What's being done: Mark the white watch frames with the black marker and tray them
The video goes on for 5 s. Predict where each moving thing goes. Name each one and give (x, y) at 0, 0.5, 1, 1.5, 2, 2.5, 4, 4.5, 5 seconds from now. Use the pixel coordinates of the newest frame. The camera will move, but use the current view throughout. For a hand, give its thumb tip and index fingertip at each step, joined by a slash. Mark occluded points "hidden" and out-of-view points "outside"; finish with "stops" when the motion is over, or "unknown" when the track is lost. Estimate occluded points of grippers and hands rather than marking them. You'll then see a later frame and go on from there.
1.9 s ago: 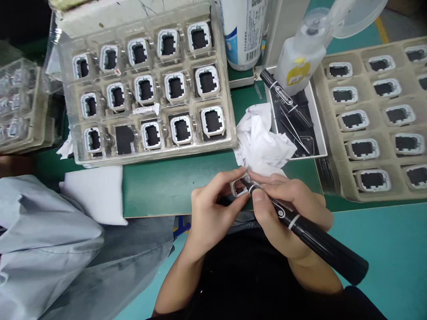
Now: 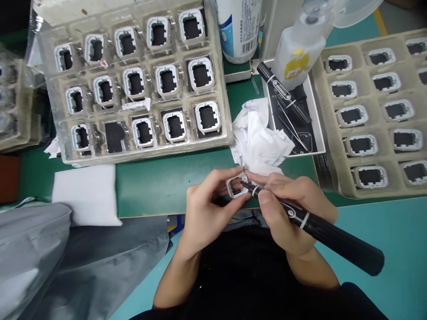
black marker: (312, 226) (316, 233) (317, 224) (316, 230) (309, 223) hidden (316, 227) (304, 230) (293, 223)
white watch frame: (238, 185) (234, 188) (233, 188) (234, 185) (232, 184) (216, 188) hidden (110, 138) (110, 138)
white watch frame: (143, 132) (143, 132) (143, 132) (143, 132) (143, 132) (143, 132) (136, 133) (229, 182) (231, 181)
left hand: (251, 194)/(244, 171) (256, 205)/(241, 172) (259, 213)/(242, 170) (252, 204)/(240, 160) (252, 199)/(237, 161) (234, 198)/(213, 156) (139, 140)/(116, 133) (246, 196)/(228, 170) (240, 190)/(232, 170)
right hand: (257, 192)/(265, 205) (257, 201)/(267, 222) (260, 197)/(274, 222) (264, 201)/(271, 223) (259, 199)/(269, 213) unknown

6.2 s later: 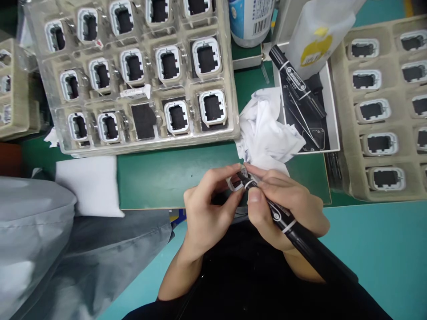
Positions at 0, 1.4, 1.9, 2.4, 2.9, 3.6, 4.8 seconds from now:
black marker: (297, 233) (298, 238) (299, 236) (313, 228) (311, 228) (310, 230) (310, 232)
left hand: (242, 188)/(241, 167) (241, 188)/(239, 169) (249, 189)/(239, 169) (257, 207)/(236, 167) (257, 205)/(238, 167) stops
right hand: (245, 188)/(242, 205) (248, 191)/(246, 201) (251, 193)/(244, 205) (256, 197)/(262, 214) (252, 196)/(254, 215) (250, 199)/(254, 219) (252, 202)/(256, 220)

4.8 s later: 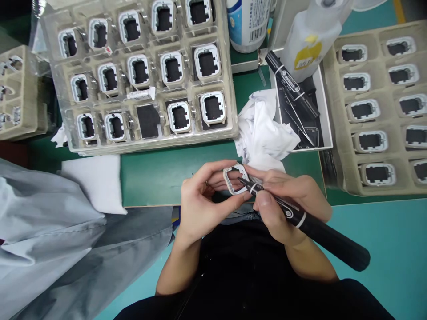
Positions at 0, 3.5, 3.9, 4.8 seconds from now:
black marker: (304, 221) (325, 230) (314, 230) (303, 218)
white watch frame: (236, 180) (146, 122) stops
white watch frame: (179, 116) (203, 180) (236, 181) (240, 178)
left hand: (256, 198)/(239, 164) (204, 172)/(199, 164) (251, 198)/(237, 164) (247, 188)/(243, 167)
right hand: (250, 195)/(254, 212) (286, 201)/(281, 201) (268, 198)/(277, 197) (254, 187)/(258, 201)

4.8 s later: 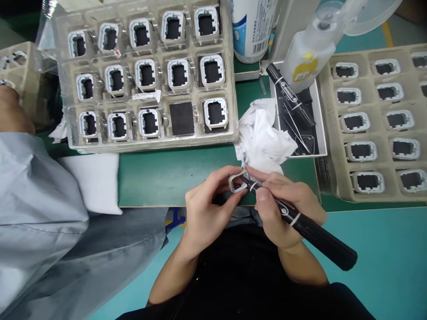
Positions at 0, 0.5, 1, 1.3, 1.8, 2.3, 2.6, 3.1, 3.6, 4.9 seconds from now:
black marker: (299, 221) (298, 222) (294, 229) (293, 230) (294, 230) (295, 230) (292, 231) (301, 225) (297, 221) (326, 241)
left hand: (245, 191)/(242, 171) (244, 189)/(242, 171) (243, 189)/(240, 171) (243, 189)/(240, 171) (243, 190)/(241, 173) (242, 190)/(241, 171) (241, 190)/(240, 172) (256, 201)/(243, 171) (256, 196)/(244, 172) (251, 198)/(238, 170)
right hand: (252, 190)/(257, 203) (251, 190)/(258, 195) (248, 190)/(247, 194) (248, 191)/(246, 198) (250, 190)/(250, 195) (249, 192)/(250, 200) (248, 193)/(246, 202) (252, 195)/(255, 212) (253, 189)/(260, 201) (288, 209)/(277, 224)

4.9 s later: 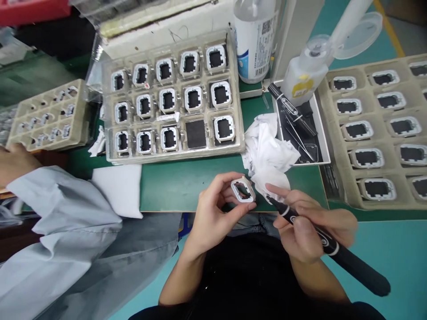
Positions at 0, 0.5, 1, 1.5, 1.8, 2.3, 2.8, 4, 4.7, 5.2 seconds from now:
black marker: (327, 244) (330, 246) (328, 246) (328, 244) (326, 243) (299, 226) (297, 223) (294, 227) stops
white watch frame: (243, 190) (196, 135) stops
white watch frame: (224, 129) (224, 129) (225, 130) (202, 189) (240, 189) (246, 186) stops
left hand: (257, 204)/(245, 178) (208, 147)/(190, 103) (236, 139)/(227, 127) (218, 211)/(209, 164) (254, 205)/(246, 176) (252, 195)/(249, 175) (249, 194)/(249, 176) (250, 194)/(249, 177) (249, 195)/(248, 177) (253, 199)/(249, 177)
right hand: (291, 213)/(281, 228) (292, 214)/(286, 227) (292, 215)/(298, 219) (295, 218)/(288, 221) (291, 213)/(286, 221) (257, 199)/(262, 203) (256, 196)/(260, 198) (254, 193)/(254, 199) (253, 195)/(250, 202) (253, 197)/(253, 203)

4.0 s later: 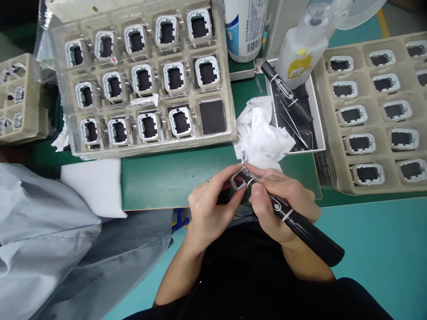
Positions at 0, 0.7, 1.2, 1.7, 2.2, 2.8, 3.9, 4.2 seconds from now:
black marker: (292, 219) (291, 221) (291, 221) (289, 220) (295, 223) (296, 223) (294, 214) (296, 211)
left hand: (243, 186)/(242, 167) (243, 187)/(242, 167) (247, 190)/(242, 167) (248, 192)/(242, 167) (254, 199)/(242, 166) (253, 200)/(243, 166) (255, 196)/(242, 167) (260, 199)/(243, 167)
right hand: (249, 184)/(249, 191) (247, 186)/(245, 195) (248, 188)/(248, 196) (247, 188)/(247, 193) (251, 190)/(252, 194) (252, 191)/(252, 203) (253, 187)/(258, 197) (256, 186)/(260, 196)

